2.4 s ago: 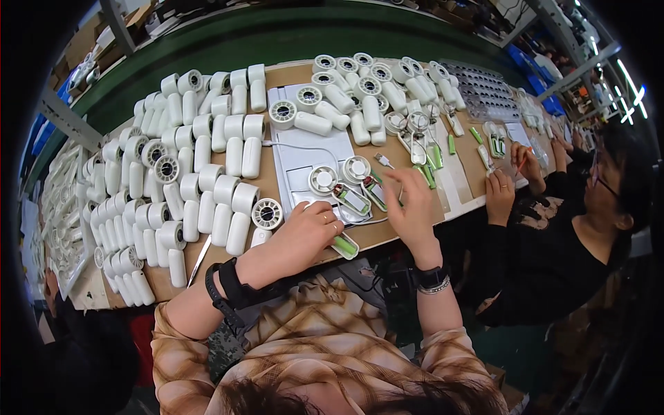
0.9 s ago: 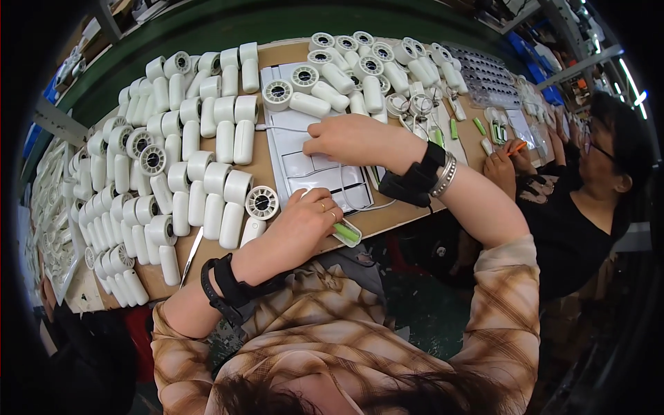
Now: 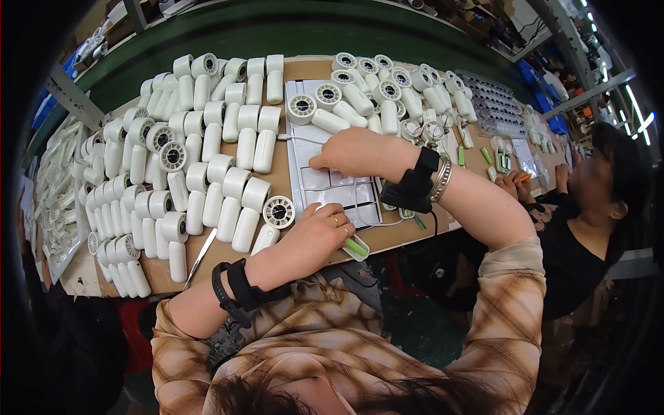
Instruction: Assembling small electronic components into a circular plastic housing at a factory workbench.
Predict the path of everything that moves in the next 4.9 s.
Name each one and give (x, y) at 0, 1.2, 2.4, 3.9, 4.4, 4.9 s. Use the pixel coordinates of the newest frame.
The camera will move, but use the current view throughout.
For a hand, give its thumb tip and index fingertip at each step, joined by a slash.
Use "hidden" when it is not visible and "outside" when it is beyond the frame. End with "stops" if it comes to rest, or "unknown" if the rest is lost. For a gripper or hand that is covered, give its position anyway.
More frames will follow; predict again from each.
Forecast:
open white fan housing with green battery: (344, 238) (345, 239) (344, 238) (343, 238) (337, 231) (400, 216)
small white adhesive pad: hidden (372, 243) (351, 243) (354, 246) (350, 243) (411, 230)
left hand: (342, 245)/(351, 233) (339, 246)/(349, 231) (333, 242)/(348, 229) (325, 250)/(347, 237) outside outside
right hand: (340, 166)/(332, 167) (383, 247)/(379, 237) (358, 250)/(360, 242) (348, 264)/(366, 243) (343, 255)/(359, 241) (394, 236)/(418, 232)

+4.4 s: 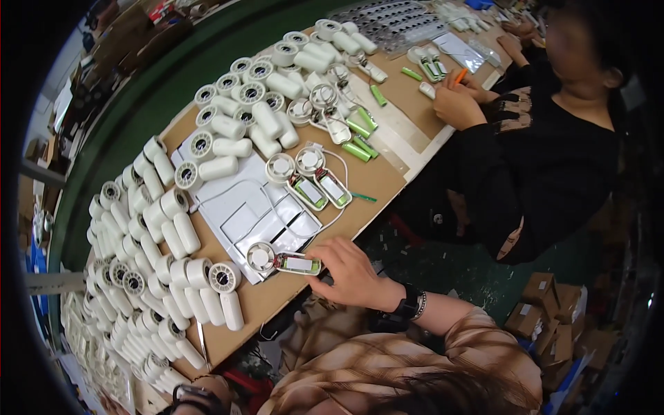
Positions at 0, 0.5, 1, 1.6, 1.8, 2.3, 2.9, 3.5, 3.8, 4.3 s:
open white fan housing with green battery: (282, 260) (336, 206) (402, 118) stops
open white fan housing with dangling battery: (330, 111) (330, 111) (330, 111) (330, 111) (330, 111) (356, 86) (242, 260) (224, 291) (228, 299) (235, 310)
small white adhesive pad: (299, 265) (355, 215) (412, 127) stops
left hand: outside outside outside (269, 390)/(276, 366) (284, 357)/(288, 334) (287, 333)/(290, 312) (261, 265)/(251, 238) (244, 297)/(206, 260) (252, 312)/(214, 268) (256, 313)/(226, 254)
right hand: (309, 273)/(312, 254) (346, 227)/(367, 210) (404, 133)/(420, 125) (342, 183)/(353, 152) (344, 133)/(355, 100) (358, 110)/(372, 74) (272, 282)/(248, 232) (275, 328)/(250, 301) (280, 340)/(260, 320) (265, 289)/(235, 277)

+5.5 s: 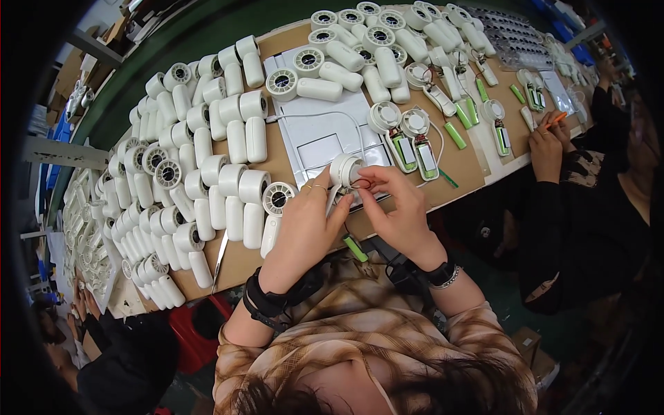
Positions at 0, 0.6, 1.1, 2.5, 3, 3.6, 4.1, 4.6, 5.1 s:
thin green stick tool: (447, 177) (447, 177) (447, 177) (451, 182) (455, 163) (395, 198) (398, 208) (398, 213) (397, 221)
left hand: (349, 199)/(328, 170) (341, 196)/(334, 169) (342, 203)/(344, 176) (346, 197)/(344, 188) stops
right hand: (363, 192)/(362, 172) (349, 193)/(352, 181) (353, 202)/(359, 200) (449, 182)/(448, 166) (481, 201)/(477, 182) (377, 200)/(375, 190) (368, 205)/(368, 199) (365, 203)/(362, 198) (364, 207)/(363, 203)

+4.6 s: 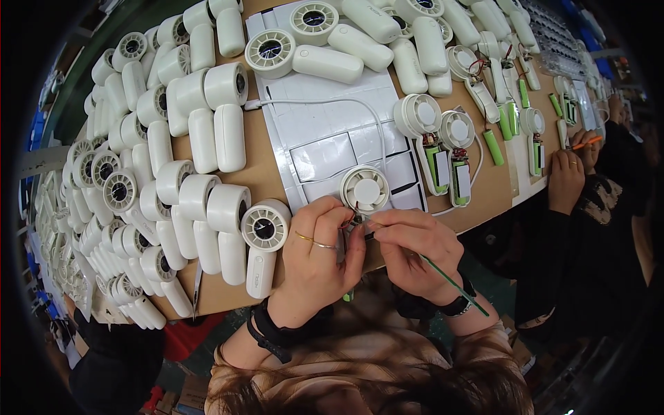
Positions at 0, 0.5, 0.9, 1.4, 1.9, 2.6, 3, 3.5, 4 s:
thin green stick tool: (428, 262) (424, 270) (425, 259) (432, 265) (427, 270) (423, 269) (423, 273) (418, 281) (412, 284)
right hand: (380, 231)/(381, 233) (378, 234)/(381, 238) (383, 236)/(380, 235) (381, 236)/(387, 239) (374, 238)/(379, 238) (372, 238)/(376, 234) (372, 239)/(375, 235) (374, 239)/(376, 243) (373, 247)/(372, 240)

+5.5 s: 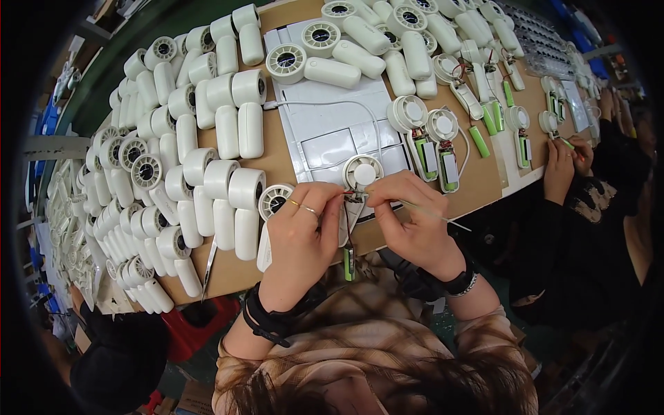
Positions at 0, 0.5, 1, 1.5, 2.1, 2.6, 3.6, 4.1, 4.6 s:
thin green stick tool: (415, 207) (421, 207) (417, 207) (411, 199) (425, 206) (416, 223) (399, 241) (413, 230) (418, 219)
left hand: (334, 196)/(336, 190) (354, 206)/(361, 191) (352, 202)/(355, 189) (346, 198)/(344, 189) (353, 203)/(348, 196) (352, 205)/(343, 194) (353, 211)/(351, 196) (340, 211)/(342, 193) (348, 206)/(358, 197)
right hand: (378, 199)/(374, 200) (376, 198)/(375, 198) (376, 197)/(376, 197) (376, 195)/(375, 195) (378, 200)/(378, 197) (379, 204)/(378, 204) (372, 212)/(365, 209) (373, 206)/(370, 207) (374, 204)/(373, 204)

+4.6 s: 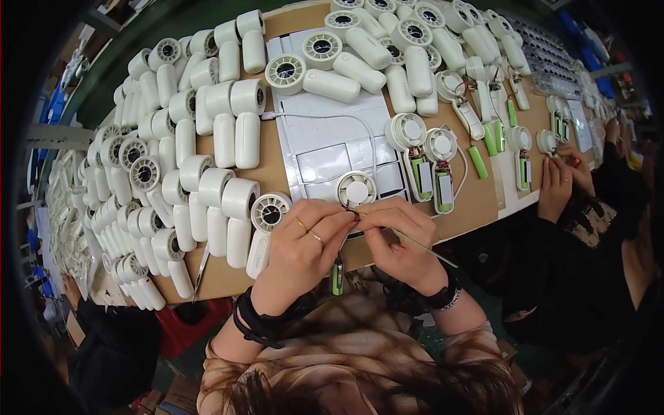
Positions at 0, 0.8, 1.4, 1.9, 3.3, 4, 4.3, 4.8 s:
thin green stick tool: (410, 239) (408, 235) (410, 230) (411, 230) (413, 231) (416, 226) stops
left hand: (341, 221)/(350, 215) (347, 225)/(344, 220) (347, 223)/(352, 214) (346, 216)/(351, 205) (332, 221)/(336, 213) (345, 226)/(343, 223) (348, 222)/(344, 216) (349, 213)/(348, 205)

